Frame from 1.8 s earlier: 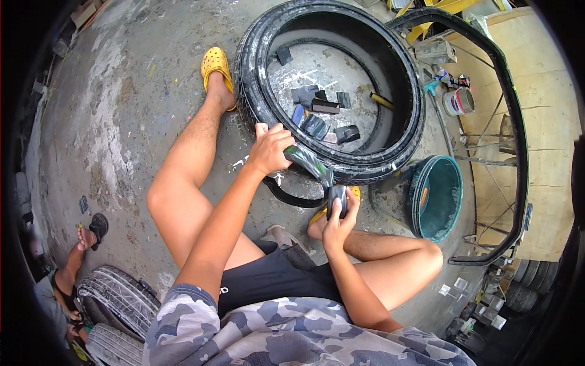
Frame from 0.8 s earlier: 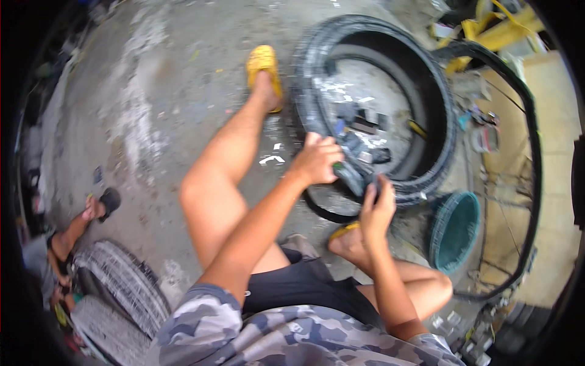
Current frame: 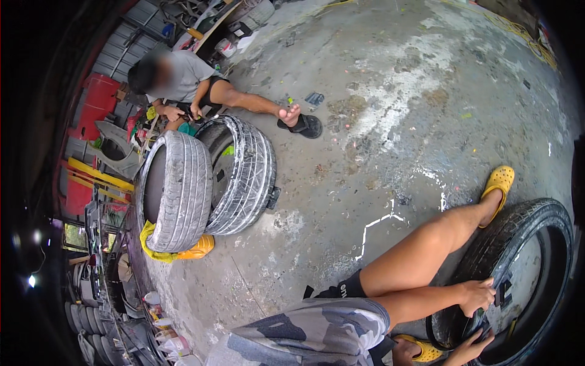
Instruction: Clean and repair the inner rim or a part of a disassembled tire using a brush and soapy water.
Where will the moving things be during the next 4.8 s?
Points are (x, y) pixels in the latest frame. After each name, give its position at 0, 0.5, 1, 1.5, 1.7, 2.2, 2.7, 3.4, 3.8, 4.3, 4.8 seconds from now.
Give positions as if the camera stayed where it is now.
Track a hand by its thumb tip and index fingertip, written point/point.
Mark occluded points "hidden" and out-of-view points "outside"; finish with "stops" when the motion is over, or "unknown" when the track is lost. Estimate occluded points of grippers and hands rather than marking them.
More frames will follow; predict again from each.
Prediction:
dark gray sanding block: (484, 331) (490, 313) (473, 343) (481, 330) (480, 329) (472, 345) (481, 330) (471, 347) (475, 339) (491, 311) (477, 332)
right hand: (479, 326)/(493, 331) (490, 313)/(499, 311) (476, 336)/(484, 334) (483, 326)/(492, 324) (481, 326)/(490, 323) (476, 336)/(485, 334) (481, 329)/(488, 327) (477, 333)/(482, 332) (479, 329)/(486, 327) (489, 314)/(493, 312) (478, 327)/(484, 326)

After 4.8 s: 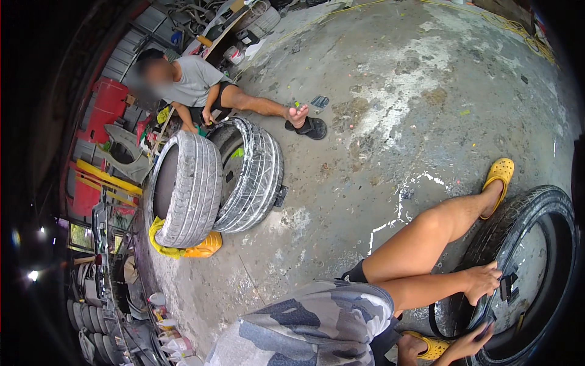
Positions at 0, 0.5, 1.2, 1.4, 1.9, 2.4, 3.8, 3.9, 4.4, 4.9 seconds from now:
dark gray sanding block: (485, 330) (473, 339) (471, 344) (496, 303) (469, 343) (457, 363) (483, 321) (462, 344) (475, 336) (491, 304)
left hand: (472, 307)/(482, 300) (472, 301)/(483, 292) (475, 303)/(482, 295) (476, 299)/(483, 291) (475, 300)/(482, 293) (475, 300)/(484, 293) (477, 299)/(484, 291) stops
right hand: (487, 325)/(492, 325) (478, 328)/(486, 326) (479, 331)/(486, 329) (494, 305)/(499, 304) (478, 331)/(485, 330) (465, 356)/(470, 355) (484, 318)/(494, 315) (471, 335)/(482, 333) (477, 327)/(488, 327) (489, 305)/(500, 302)

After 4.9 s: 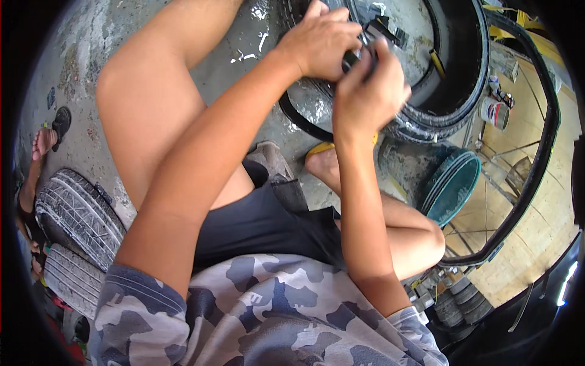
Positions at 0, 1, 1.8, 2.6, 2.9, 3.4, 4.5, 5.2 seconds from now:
black plastic ring-shaped trim with green spots: (350, 62) (366, 82) (364, 81) (356, 82) (344, 70) (349, 88) (342, 77) (346, 71)
dark gray sanding block: (368, 60) (364, 147) (379, 136) (388, 111) (374, 62) (420, 78) hidden (395, 102)
left hand: (343, 64)/(343, 51) (350, 71)/(348, 55) (346, 72)/(345, 56) (336, 72)/(339, 56) (338, 70)/(340, 54) (323, 68)/(331, 53) (329, 66)/(333, 43) (331, 49)/(329, 32)
right hand: (366, 64)/(382, 51) (368, 151)/(348, 143) (371, 134)/(359, 128) (383, 98)/(392, 84) (374, 69)/(382, 56) (419, 83)/(428, 64) (413, 158)/(413, 158) (395, 100)/(407, 97)

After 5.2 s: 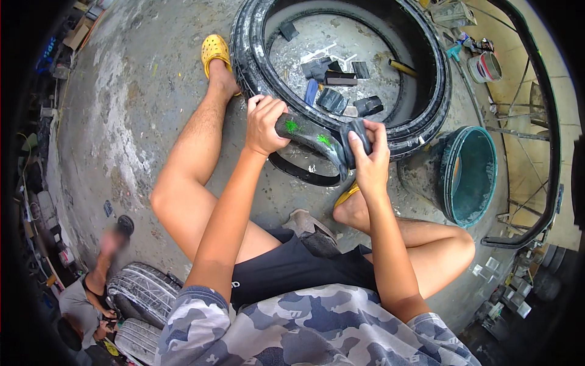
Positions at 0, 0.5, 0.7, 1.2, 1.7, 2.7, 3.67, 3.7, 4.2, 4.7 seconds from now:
dark gray sanding block: (356, 136) (332, 131) (351, 150) (315, 118) (338, 129) (363, 157) (331, 126) (338, 133) (353, 154) (337, 133)
left hand: (292, 124)/(282, 114) (292, 131)/(281, 121) (296, 128)/(282, 119) (295, 129)/(284, 118) (297, 125)/(284, 117) (300, 126)/(294, 115) stops
right hand: (354, 135)/(365, 125) (332, 137)/(335, 116) (344, 149)/(347, 130) (319, 129)/(311, 108) (338, 135)/(329, 115) (355, 155)/(358, 138) (328, 132)/(318, 112) (332, 139)/(323, 119) (345, 154)/(336, 133) (331, 136)/(328, 117)

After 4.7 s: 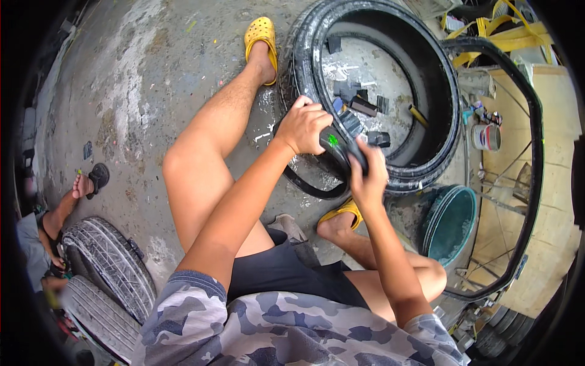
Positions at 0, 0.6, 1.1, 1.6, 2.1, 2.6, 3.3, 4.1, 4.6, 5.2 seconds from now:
black plastic ring-shaped trim with green spots: (337, 148) (335, 148) (339, 153) (331, 142) (332, 142) (352, 148) (350, 145) (352, 150) (351, 148) (338, 135)
dark gray sanding block: (358, 156) (360, 158) (367, 176) (347, 129) (348, 127) (370, 180) (366, 158) (370, 173) (370, 171) (356, 125)
left hand: (322, 141)/(321, 128) (319, 140)/(320, 126) (322, 142)/(321, 127) (324, 139)/(323, 124) (324, 138)/(322, 125) (332, 140)/(333, 125) (333, 128)/(328, 123) (330, 133)/(328, 123) stops
right hand: (351, 158)/(357, 141) (354, 153)/(361, 138) (362, 165)/(368, 153) (348, 139)/(354, 125) (350, 140)/(356, 126) (367, 170)/(378, 158) (359, 155)/(376, 143) (366, 161)/(377, 150) (367, 161)/(377, 152) (356, 129)/(363, 118)

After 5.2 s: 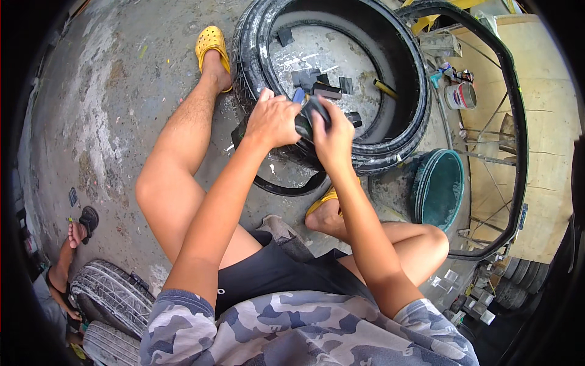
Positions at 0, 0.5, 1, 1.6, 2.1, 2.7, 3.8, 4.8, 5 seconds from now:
black plastic ring-shaped trim with green spots: (303, 127) (311, 140) (313, 138) (306, 139) (313, 144) (309, 130) (319, 130) (318, 137) (317, 136)
dark gray sanding block: (318, 113) (340, 157) (339, 143) (332, 143) (342, 155) (322, 112) (329, 127) (330, 168) (368, 197)
right hand: (320, 117)/(324, 105) (333, 147)/(336, 134) (332, 141)/(336, 130) (327, 140)/(331, 128) (333, 144)/(337, 130) (319, 115)/(322, 104) (326, 127)/(332, 111) (325, 165)/(336, 150) (361, 192)/(372, 182)

